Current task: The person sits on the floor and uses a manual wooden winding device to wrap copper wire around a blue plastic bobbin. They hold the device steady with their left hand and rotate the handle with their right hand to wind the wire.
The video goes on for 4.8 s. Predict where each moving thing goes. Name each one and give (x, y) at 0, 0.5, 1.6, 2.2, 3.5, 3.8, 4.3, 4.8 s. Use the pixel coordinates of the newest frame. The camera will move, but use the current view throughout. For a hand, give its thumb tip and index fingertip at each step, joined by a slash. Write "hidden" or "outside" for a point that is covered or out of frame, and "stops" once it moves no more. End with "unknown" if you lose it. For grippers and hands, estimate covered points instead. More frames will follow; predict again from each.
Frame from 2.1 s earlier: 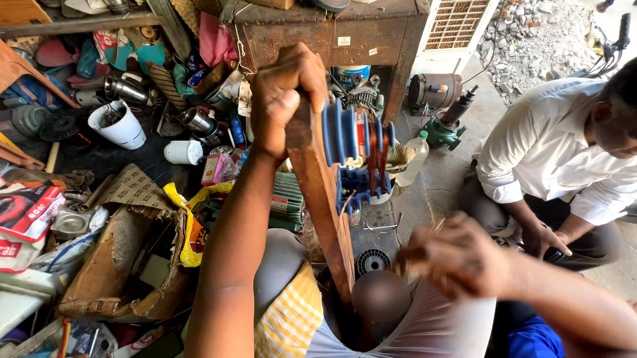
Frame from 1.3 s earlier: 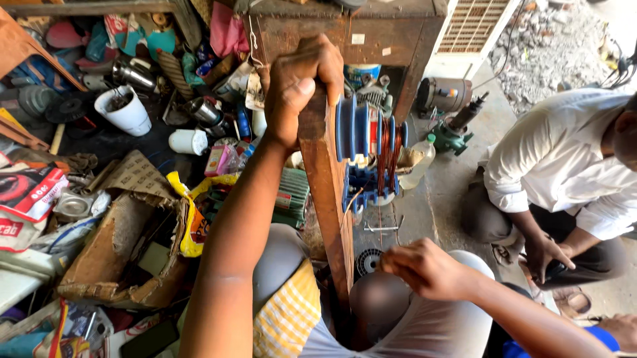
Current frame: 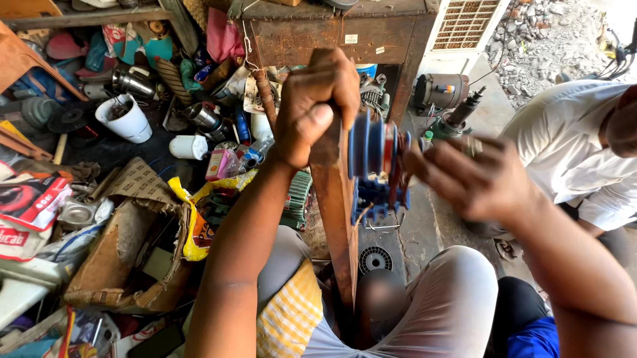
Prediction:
wooden winding frame with blue bobbins: (338, 191) (329, 199) (323, 186) (344, 218) (342, 184) (344, 189) (339, 213) (334, 180)
copper wire: (397, 173) (390, 182) (388, 170) (404, 186) (400, 156) (405, 162) (407, 184) (391, 155)
small brown cloth scrap: (412, 159) hidden (382, 239) hidden (414, 278) (431, 212) (408, 135) (399, 274)
left hand: (327, 114)/(336, 122) (310, 121)/(323, 128) (306, 105)/(323, 113) (338, 148)/(346, 157) (333, 83)/(342, 97) (337, 91)/(345, 103) (335, 137)/(347, 142) (319, 82)/(332, 94)
right hand: (416, 168)/(409, 158) (403, 189)/(402, 185) (394, 235)/(389, 233) (428, 202)/(406, 190) (416, 276)/(414, 274) (430, 218)/(428, 213) (418, 149)/(413, 142) (407, 275)/(406, 273)

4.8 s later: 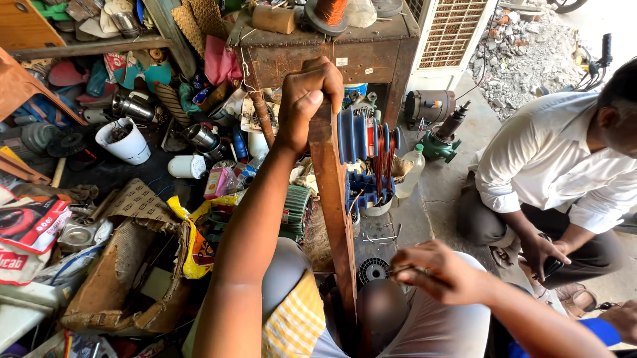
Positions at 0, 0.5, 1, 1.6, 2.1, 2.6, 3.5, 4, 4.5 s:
wooden winding frame with blue bobbins: (332, 183) (345, 205) (330, 181) (337, 198) (329, 184) (340, 197) (335, 189) (341, 186) (353, 194)
copper wire: (384, 161) (406, 187) (382, 160) (400, 179) (381, 159) (397, 180) (392, 165) (393, 163) (413, 185)
small brown cloth scrap: (395, 272) (403, 109) (400, 270) (401, 268) (401, 267) (399, 140) (373, 242) (396, 244) (396, 103)
left hand: (317, 96)/(328, 107) (342, 139)/(348, 141) (313, 94)/(327, 107) (331, 127)/(340, 132) (313, 93)/(327, 106) (334, 126)/(342, 132) (324, 101)/(336, 115) (332, 97)/(343, 109) (358, 134)/(363, 139)
right hand: (403, 273)/(402, 272) (414, 127)/(399, 117) (415, 269)/(405, 266) (403, 157)/(403, 150) (403, 254)/(408, 251) (401, 155)/(392, 140) (374, 251)/(374, 243) (404, 241)/(399, 239) (413, 99)/(400, 95)

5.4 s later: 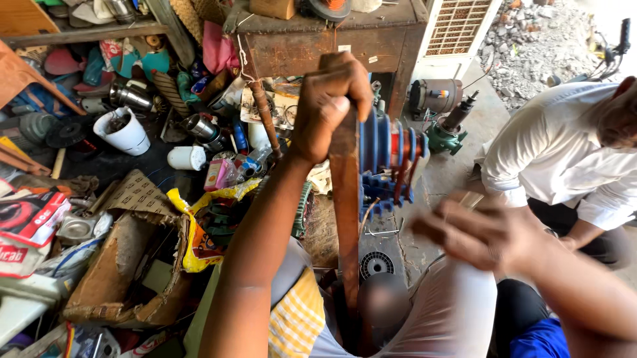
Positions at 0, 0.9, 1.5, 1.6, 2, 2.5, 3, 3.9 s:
wooden winding frame with blue bobbins: (348, 189) (345, 179) (326, 188) (324, 187) (339, 183) (333, 225) (349, 186) (344, 190)
copper wire: (406, 167) (398, 156) (398, 166) (391, 161) (394, 159) (419, 197) (408, 163) (410, 168)
small brown cloth scrap: (417, 225) (414, 214) (385, 240) (382, 263) (413, 287) hidden hidden hidden
left hand: (346, 100)/(355, 114) (340, 89)/(349, 98) (313, 106)/(328, 117) (309, 98)/(324, 107) (329, 93)/(340, 104) (332, 158)/(340, 166) (347, 101)/(353, 108) (336, 106)/(351, 118)
right hand: (425, 219)/(423, 218) (433, 211)/(422, 199) (394, 246)/(383, 242) (389, 270)/(379, 265) (438, 292)/(416, 280) (406, 192)/(397, 184) (445, 169)/(443, 160) (405, 317)/(399, 307)

